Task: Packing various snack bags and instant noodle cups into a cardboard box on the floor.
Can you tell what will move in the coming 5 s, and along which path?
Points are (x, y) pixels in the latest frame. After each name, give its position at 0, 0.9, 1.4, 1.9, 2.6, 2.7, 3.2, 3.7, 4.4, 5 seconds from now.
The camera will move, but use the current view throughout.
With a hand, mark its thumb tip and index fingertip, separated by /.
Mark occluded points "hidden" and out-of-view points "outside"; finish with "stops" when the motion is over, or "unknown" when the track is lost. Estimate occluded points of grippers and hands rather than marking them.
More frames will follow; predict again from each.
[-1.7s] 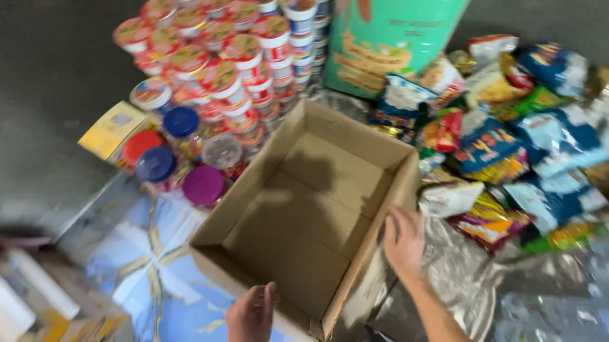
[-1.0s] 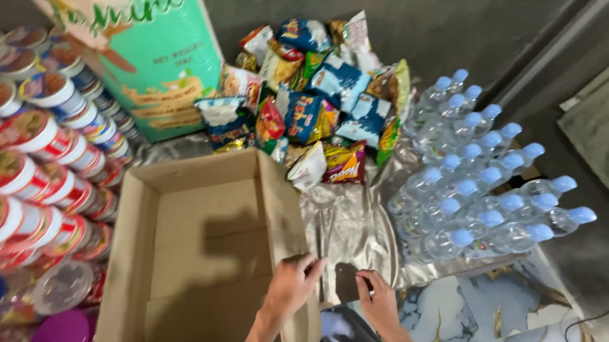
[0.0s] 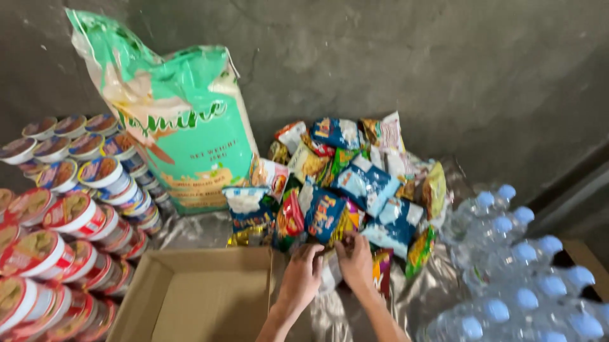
blue Fishda snack bag: (324, 215) (328, 204) (324, 231) (255, 305) (174, 327) (177, 325) (185, 291) (194, 272) stops
left hand: (320, 257)/(321, 249) (315, 233)/(322, 216) (298, 261)/(268, 236) (235, 340)/(208, 308) outside outside (188, 329)/(182, 323) (197, 297)/(180, 288) (202, 296)/(182, 286) (207, 301)/(192, 292)
right hand: (337, 242)/(347, 233) (339, 219)/(349, 214) (349, 223)/(354, 211) (268, 277)/(267, 260) outside/(187, 317) outside/(186, 319) (191, 302)/(205, 281) (200, 280)/(213, 264) (204, 276)/(214, 266) (207, 279)/(229, 261)

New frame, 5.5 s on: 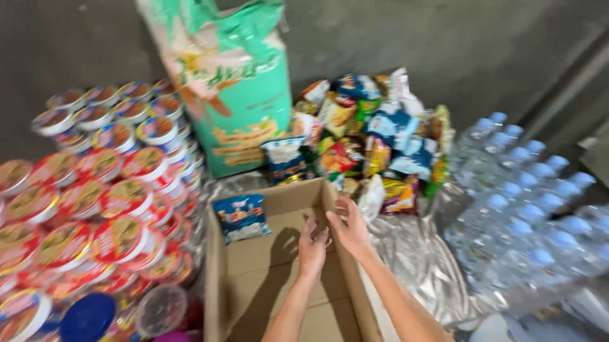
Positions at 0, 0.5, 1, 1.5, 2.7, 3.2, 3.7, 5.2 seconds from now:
blue Fishda snack bag: (391, 124) (391, 124) (391, 124) (391, 124) (395, 116) (326, 192) (294, 255) (255, 230)
left hand: (324, 232)/(313, 218) (392, 217)/(383, 202) (406, 178)/(397, 169) (386, 153)/(374, 144) (378, 135)/(371, 116) (301, 196)/(295, 192) (274, 242)/(263, 246) (256, 259)/(253, 252)
right hand: (330, 215)/(339, 199) (411, 206)/(419, 195) (427, 163)/(430, 156) (407, 139)/(408, 138) (431, 116)/(416, 120) (352, 168)/(350, 177) (303, 235)/(287, 207) (264, 228)/(270, 215)

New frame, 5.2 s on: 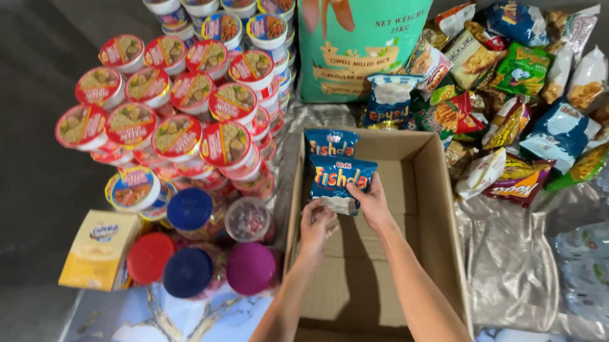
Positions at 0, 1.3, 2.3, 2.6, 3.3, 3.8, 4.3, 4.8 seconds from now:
blue Fishda snack bag: (341, 184) (333, 171) (339, 158) stops
blue Fishda snack bag: (559, 137) (559, 137) (559, 137) (559, 137) (559, 137) (565, 124) (517, 142) (533, 144)
left hand: (329, 212)/(326, 202) (337, 191)/(312, 182) (456, 217)/(450, 199) (539, 244)/(526, 219) (591, 217)/(572, 197) (548, 150)/(535, 141) (522, 152)/(494, 149) (545, 140)/(531, 142)
right hand: (348, 183)/(356, 170) (341, 172)/(355, 167) (485, 202)/(497, 191) (585, 244)/(591, 233) outside (608, 134)/outside (577, 132)/(599, 109) (576, 143)/(584, 122)

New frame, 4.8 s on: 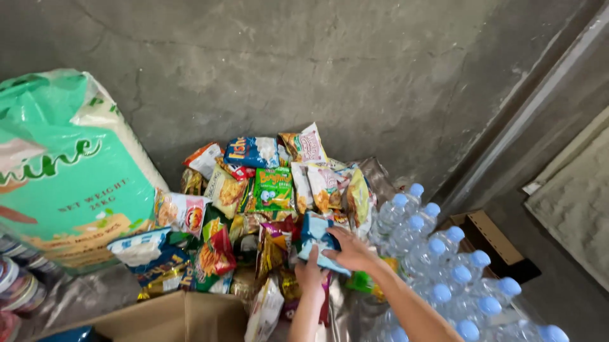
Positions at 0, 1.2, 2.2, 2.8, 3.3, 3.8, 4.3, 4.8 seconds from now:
blue Fishda snack bag: (322, 244) outside outside outside outside outside outside outside
blue Fishda snack bag: (149, 256) (149, 256) (149, 256) (149, 256) (149, 256) (149, 256) (149, 256) (154, 241)
left hand: (314, 248)/(311, 249) outside outside outside outside outside outside (146, 274)/(122, 256)
right hand: (324, 254)/(327, 228) outside outside outside outside outside outside (155, 262)/(172, 233)

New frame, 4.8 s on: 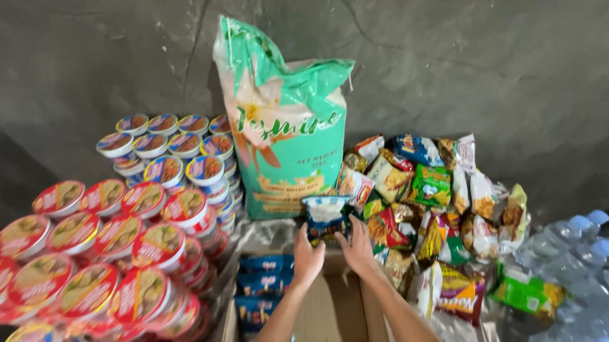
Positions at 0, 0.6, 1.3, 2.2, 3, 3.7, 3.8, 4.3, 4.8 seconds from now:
blue Fishda snack bag: (326, 218) (324, 221) (334, 236) outside outside (273, 333) (270, 330) (265, 325) (262, 330)
left hand: (322, 242)/(304, 223) (328, 235)/(311, 209) (292, 239)/(306, 240) outside outside outside outside outside/(262, 335) outside/(260, 339)
right hand: (337, 234)/(352, 214) (330, 227)/(348, 215) (356, 243)/(354, 236) outside (285, 341)/(283, 324) (263, 314)/(265, 311) (257, 314)/(257, 312) stops

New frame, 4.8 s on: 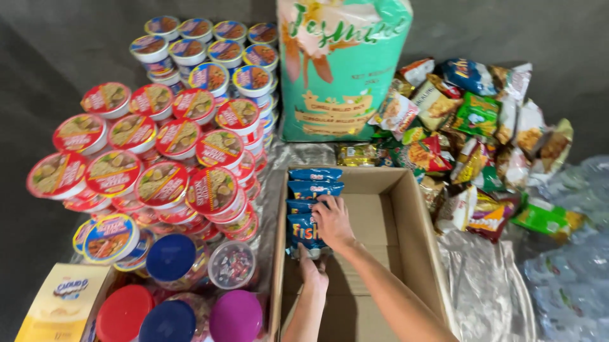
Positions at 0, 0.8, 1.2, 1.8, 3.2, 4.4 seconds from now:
blue Fishda snack bag: (305, 236) (322, 242) (319, 238) stops
red and green Potato Fries bag: (423, 155) (423, 155) (423, 155) (423, 155) (423, 155) (462, 154)
left hand: (299, 244)/(303, 243) (355, 258)/(363, 254) (423, 268)/(427, 258) (549, 304)/(521, 279) (460, 200)/(440, 188) (449, 163)/(435, 157)
right hand: (315, 215)/(314, 210) (342, 227)/(344, 214) (432, 251)/(438, 236) outside (491, 176)/(489, 170) (477, 139)/(486, 153)

